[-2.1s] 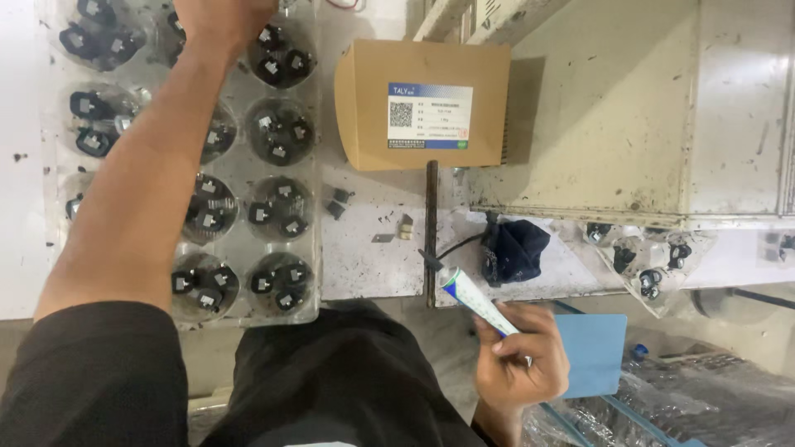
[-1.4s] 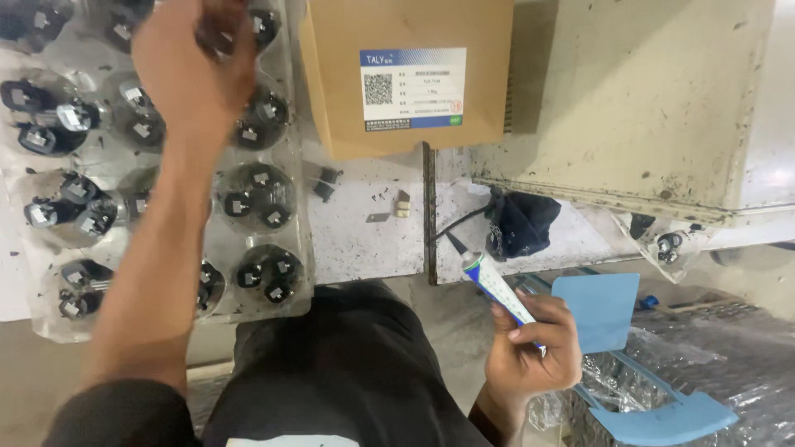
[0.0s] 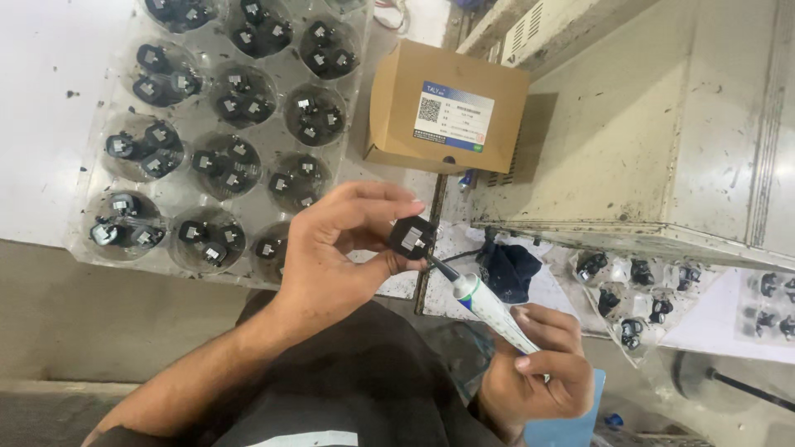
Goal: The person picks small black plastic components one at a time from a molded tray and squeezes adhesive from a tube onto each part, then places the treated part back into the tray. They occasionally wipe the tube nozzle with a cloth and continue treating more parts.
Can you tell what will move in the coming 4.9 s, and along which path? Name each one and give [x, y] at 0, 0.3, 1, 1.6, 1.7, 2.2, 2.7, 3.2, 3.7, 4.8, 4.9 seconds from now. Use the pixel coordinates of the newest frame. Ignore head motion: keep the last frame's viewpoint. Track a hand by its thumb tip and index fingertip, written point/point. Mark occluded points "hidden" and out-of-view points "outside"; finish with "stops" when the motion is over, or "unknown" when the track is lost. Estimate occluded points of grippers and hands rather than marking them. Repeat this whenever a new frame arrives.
white and blue adhesive tube: [492, 312] [479, 306] [478, 308] [497, 301] [491, 305] [471, 293] [452, 270] [422, 278] [386, 297] [493, 331] [502, 335]
small black plastic component: [412, 237] [408, 235] [404, 237] [418, 247] [420, 250] [404, 246] [353, 207] outside hidden hidden hidden
left hand: [413, 257]/[419, 209] [393, 255]/[413, 206] [395, 260]/[410, 212] [411, 265]/[421, 227] [411, 267]/[424, 233] [389, 259]/[414, 233] [347, 225]/[357, 185] outside outside [360, 194]/[360, 192] [357, 187]/[356, 185]
right hand: [494, 311]/[527, 351] [490, 306]/[511, 349] [498, 305]/[514, 351] [504, 301]/[523, 344] [504, 299]/[520, 345] [482, 291]/[500, 339] [452, 276]/[483, 318] [418, 283]/[432, 319] [379, 309]/[388, 340] [489, 340]/[509, 375] [497, 342]/[517, 376]

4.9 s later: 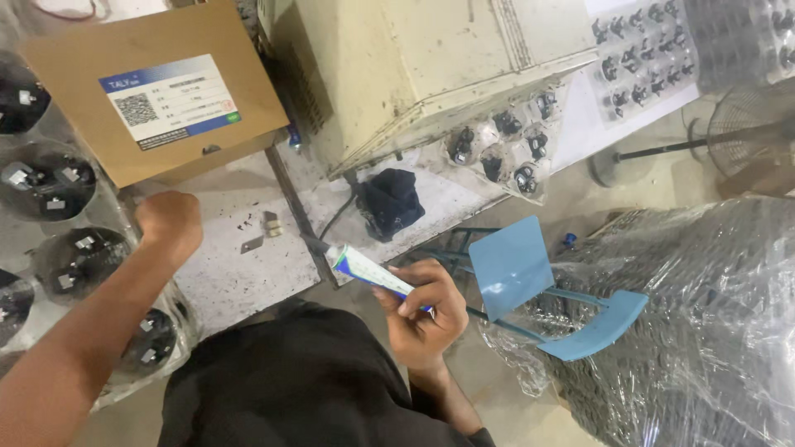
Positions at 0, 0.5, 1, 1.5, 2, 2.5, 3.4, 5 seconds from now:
white and blue adhesive tube: [378, 276] [402, 253] [391, 271] [383, 277] [385, 278] [375, 278] [378, 271] [339, 292]
small black plastic component: hidden [279, 242] [286, 250] [284, 252] [283, 253] [298, 261] [298, 264] hidden
left hand: [188, 213]/[188, 211] [281, 260]/[266, 229] [294, 268]/[274, 224] [286, 280]/[272, 222] [290, 282]/[273, 225] [298, 280]/[287, 233] [288, 284]/[297, 246] unknown
right hand: [377, 285]/[408, 303] [406, 269]/[439, 273] [396, 269]/[435, 291] [400, 270]/[426, 296] [406, 273]/[430, 299] [387, 273]/[419, 297] [384, 265]/[416, 290] [341, 303]/[359, 325]

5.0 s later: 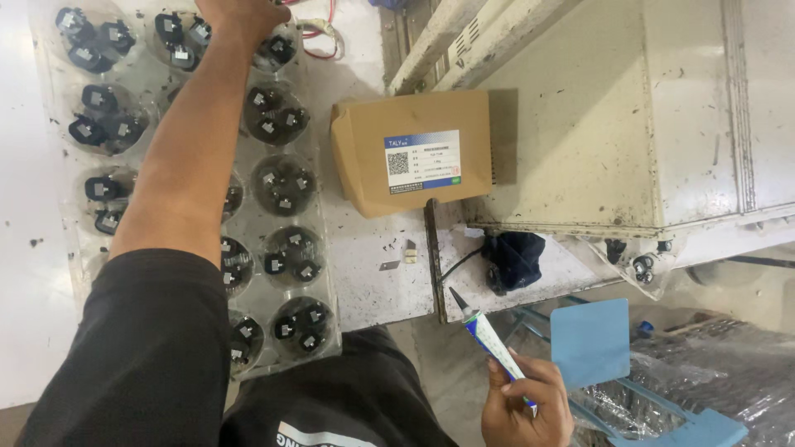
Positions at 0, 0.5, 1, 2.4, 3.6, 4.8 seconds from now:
white and blue adhesive tube: [496, 348] [472, 338] [475, 335] [674, 381] [726, 87] outside
clear molded plastic tray: [635, 261] [635, 261] [635, 261] [635, 261] [656, 173] [715, 246]
right hand: [493, 358]/[513, 386] [468, 346]/[488, 374] [470, 341]/[489, 370] [678, 393]/[672, 365] [704, 91]/[730, 91] outside

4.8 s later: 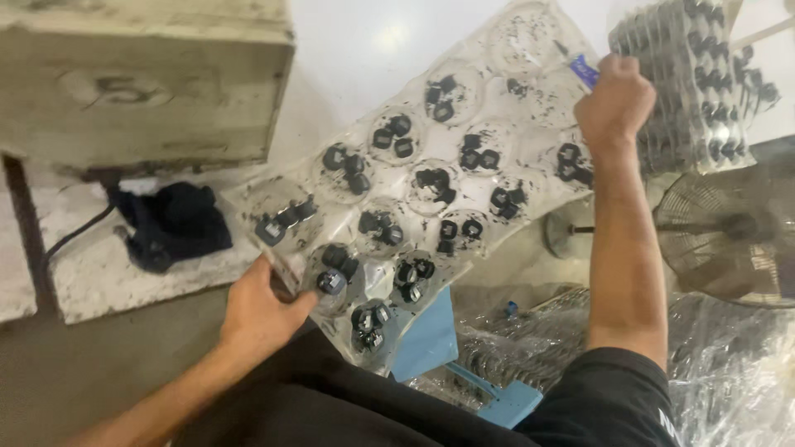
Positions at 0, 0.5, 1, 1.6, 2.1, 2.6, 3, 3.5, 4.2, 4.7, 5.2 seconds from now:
white and blue adhesive tube: [585, 72] outside outside hidden outside outside outside outside hidden hidden hidden
clear molded plastic tray: [429, 184] [358, 246] outside outside outside outside hidden hidden hidden hidden hidden
left hand: [313, 291]/[291, 264] outside unknown
right hand: [595, 90]/[607, 76] outside unknown

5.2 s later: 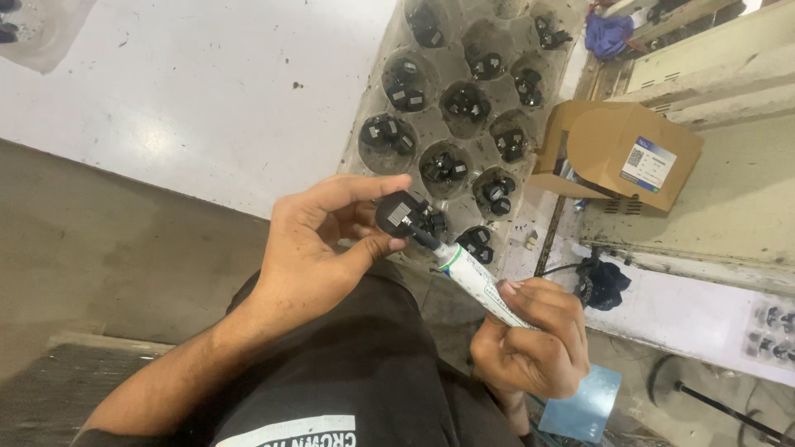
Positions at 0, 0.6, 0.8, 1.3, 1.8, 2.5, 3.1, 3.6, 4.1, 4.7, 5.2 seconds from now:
white and blue adhesive tube: [477, 281] [467, 272] [484, 266] [476, 263] [471, 265] [519, 257] [518, 253] [518, 244] [526, 241] [464, 252] [456, 250]
small black plastic component: [399, 214] [384, 198] [399, 210] [400, 219] [390, 215] [380, 209] hidden hidden hidden hidden hidden
small black plastic component: hidden hidden hidden hidden hidden hidden hidden [357, 213] [365, 194] [385, 180] [382, 178]
left hand: [390, 238]/[408, 185] [392, 227]/[396, 168] [397, 237]/[405, 184] [394, 240]/[409, 206] [378, 226]/[412, 207] [384, 225]/[386, 198] [336, 196]/[344, 188] [367, 230]/[342, 207] [369, 212]/[364, 176] [373, 201]/[395, 146] [367, 204]/[387, 147]
right hand: [500, 290]/[511, 332] [488, 274]/[500, 318] [498, 267]/[511, 314] [494, 265]/[506, 312] [492, 266]/[507, 310] [515, 260]/[538, 300] [513, 255]/[536, 294] [517, 250]/[536, 290] [524, 257]/[543, 278] [475, 252]/[512, 288] [479, 251]/[498, 287]

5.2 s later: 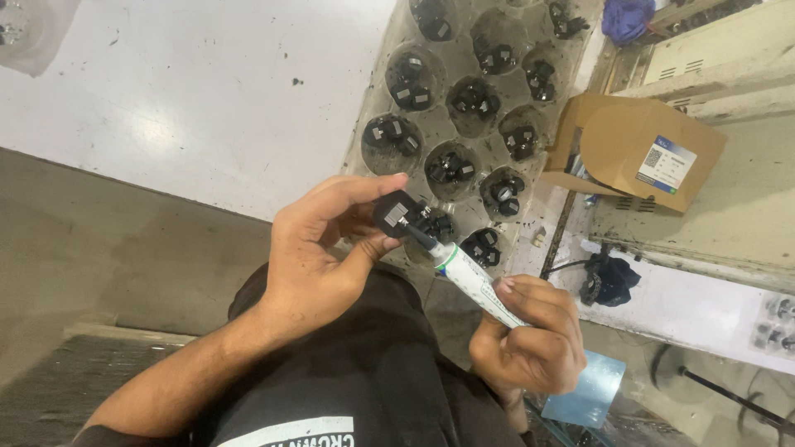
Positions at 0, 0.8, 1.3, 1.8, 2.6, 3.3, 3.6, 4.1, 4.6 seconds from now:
white and blue adhesive tube: [472, 282] [467, 277] [480, 264] [471, 266] [536, 257] [578, 249] [584, 248] [593, 251] [602, 278]
small black plastic component: [396, 214] [387, 203] [399, 216] [399, 218] [346, 210] [351, 216] [364, 220] [392, 229] [435, 242]
small black plastic component: hidden hidden hidden hidden [382, 215] [382, 215] [377, 207] [488, 239] [596, 268]
left hand: [381, 238]/[402, 184] [385, 235]/[393, 178] [393, 237]/[404, 196] [390, 238]/[406, 204] [349, 225]/[336, 199] [359, 224]/[336, 204] [364, 212]/[363, 199] [454, 226]/[432, 213] [547, 262]/[558, 225]
right hand: [496, 283]/[516, 325] [482, 274]/[504, 317] [482, 267]/[510, 308] [476, 267]/[501, 313] [536, 265]/[566, 305] [578, 257]/[617, 286] [582, 256]/[618, 283] [601, 265]/[627, 272] [606, 280]/[649, 311]

